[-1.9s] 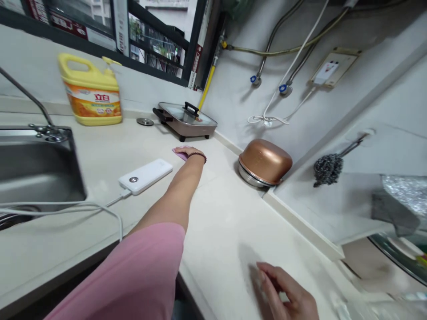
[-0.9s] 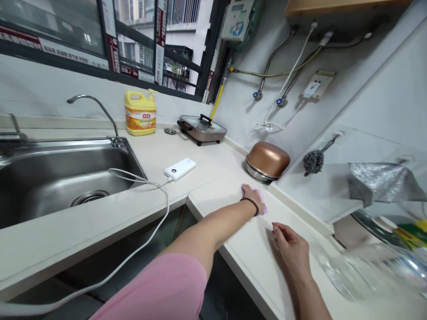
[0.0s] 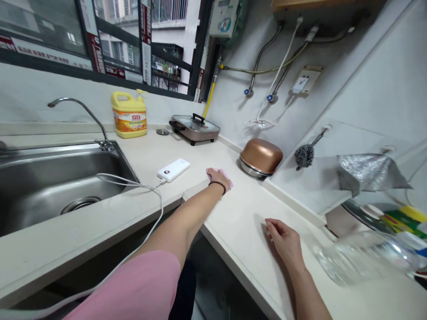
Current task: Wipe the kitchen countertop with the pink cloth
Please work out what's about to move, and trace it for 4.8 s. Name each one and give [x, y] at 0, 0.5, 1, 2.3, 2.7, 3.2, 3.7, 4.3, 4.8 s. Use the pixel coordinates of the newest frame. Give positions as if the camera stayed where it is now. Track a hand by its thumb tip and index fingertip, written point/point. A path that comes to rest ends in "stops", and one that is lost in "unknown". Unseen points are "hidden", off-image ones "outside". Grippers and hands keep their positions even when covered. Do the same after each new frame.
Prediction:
pink cloth: [223, 179] [219, 182] [217, 183] stops
white power bank with cable: [173, 170] [173, 170] [173, 170] [173, 170] [173, 170] [177, 169] [183, 169] [240, 206] [233, 208]
left hand: [229, 181]/[221, 172] [225, 185]/[216, 175] [218, 174]/[212, 169] unknown
right hand: [267, 223]/[265, 222] [266, 224]/[263, 223] [265, 223]/[263, 221] [261, 221]/[258, 219] [271, 207]/[268, 203] [269, 213]/[267, 211] stops

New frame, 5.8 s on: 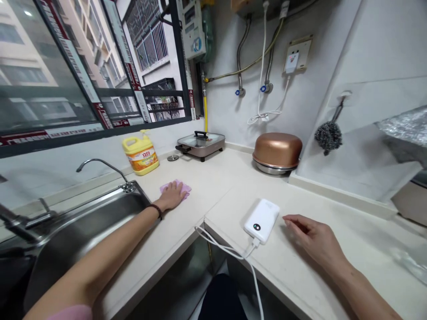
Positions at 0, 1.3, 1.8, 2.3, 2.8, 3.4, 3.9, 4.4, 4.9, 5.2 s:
pink cloth: [177, 188] [165, 173] [213, 181] [197, 166] [169, 172] [195, 186] [179, 188] [172, 192] [178, 186] [182, 188]
left hand: [186, 192]/[183, 184] [175, 173]/[170, 171] [219, 186]/[217, 177] [205, 167]/[200, 163] [180, 171]/[173, 169] [202, 190]/[199, 181] [188, 191]/[183, 183] [181, 195]/[176, 187] [188, 188]/[183, 182] [192, 192]/[188, 185]
right hand: [289, 223]/[285, 222] [297, 232]/[295, 227] [292, 232]/[289, 227] unknown

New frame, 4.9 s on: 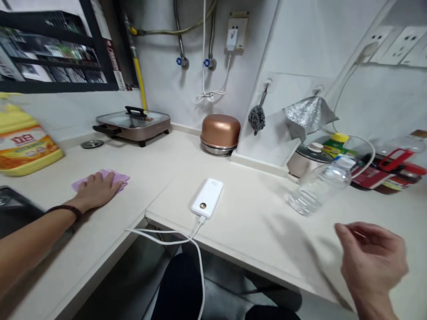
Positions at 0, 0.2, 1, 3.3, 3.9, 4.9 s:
pink cloth: [103, 180] [110, 183] [116, 204] [116, 186] [180, 160] [92, 187]
clear plastic bottle: [320, 187] [320, 187] [217, 149] hidden [286, 191] [286, 191]
left hand: [120, 181]/[112, 174] [126, 185]/[121, 177] [131, 211]/[129, 193] [131, 191]/[123, 182] [190, 163]/[181, 156] [108, 190]/[99, 185]
right hand: [332, 224]/[354, 222] [324, 211]/[357, 197] [205, 158]/[209, 142] [274, 180]/[285, 165] [241, 183]/[243, 172] [234, 190]/[233, 180]

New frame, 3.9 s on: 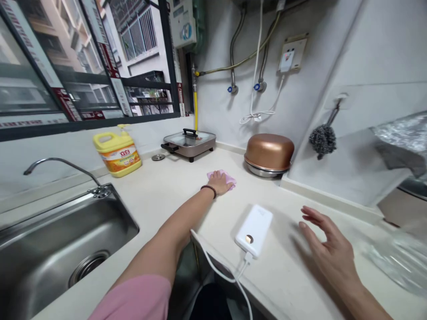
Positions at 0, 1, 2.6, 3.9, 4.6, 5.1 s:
pink cloth: [223, 180] [155, 195] [220, 179] [208, 161] [244, 178] [207, 179]
left hand: [233, 183]/[224, 175] [165, 200]/[159, 193] [228, 185]/[222, 176] [218, 162]/[208, 159] [253, 184]/[247, 174] [215, 183]/[209, 175]
right hand: [304, 223]/[305, 208] [292, 229]/[290, 216] [289, 230]/[292, 211] [291, 236]/[292, 216] [295, 229]/[296, 213] [301, 226]/[307, 209]

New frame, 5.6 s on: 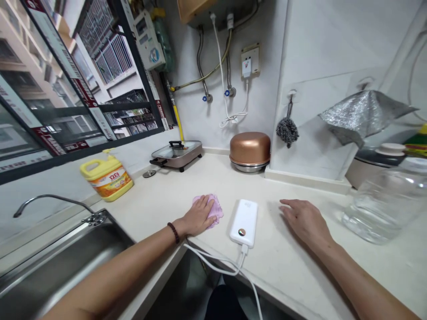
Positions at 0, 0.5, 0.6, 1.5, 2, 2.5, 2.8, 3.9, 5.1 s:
pink cloth: [209, 209] [212, 180] [202, 179] [206, 208] [183, 193] [172, 209] [170, 222] [183, 196] [215, 217]
left hand: [216, 219]/[215, 201] [221, 182]/[213, 176] [211, 180]/[203, 176] [214, 219]/[209, 202] [191, 194]/[184, 188] [179, 215]/[174, 203] [176, 230]/[173, 212] [191, 200]/[185, 191] [221, 229]/[222, 208]
right hand: [285, 206]/[281, 204] [286, 209]/[286, 198] [286, 209]/[289, 196] [284, 207]/[282, 202] [283, 209]/[284, 204] [280, 210]/[281, 204] [279, 213]/[279, 206] [273, 215]/[273, 206] [279, 213]/[278, 204]

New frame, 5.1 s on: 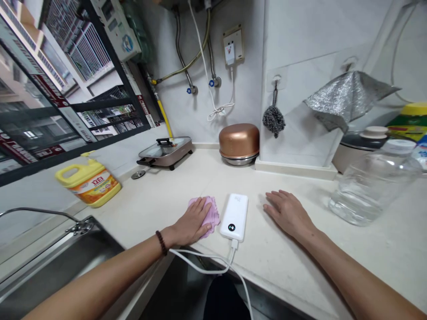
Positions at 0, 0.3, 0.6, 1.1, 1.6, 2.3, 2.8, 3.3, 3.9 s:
pink cloth: [205, 214] [212, 202] [229, 179] [243, 181] [240, 182] [211, 185] [210, 209] [211, 190] [205, 208]
left hand: [211, 226]/[212, 204] [219, 212]/[216, 194] [237, 185]/[231, 174] [243, 177]/[242, 169] [226, 191]/[230, 189] [210, 182]/[211, 182] [210, 208]/[210, 208] [210, 190]/[208, 190] [206, 217]/[203, 203]

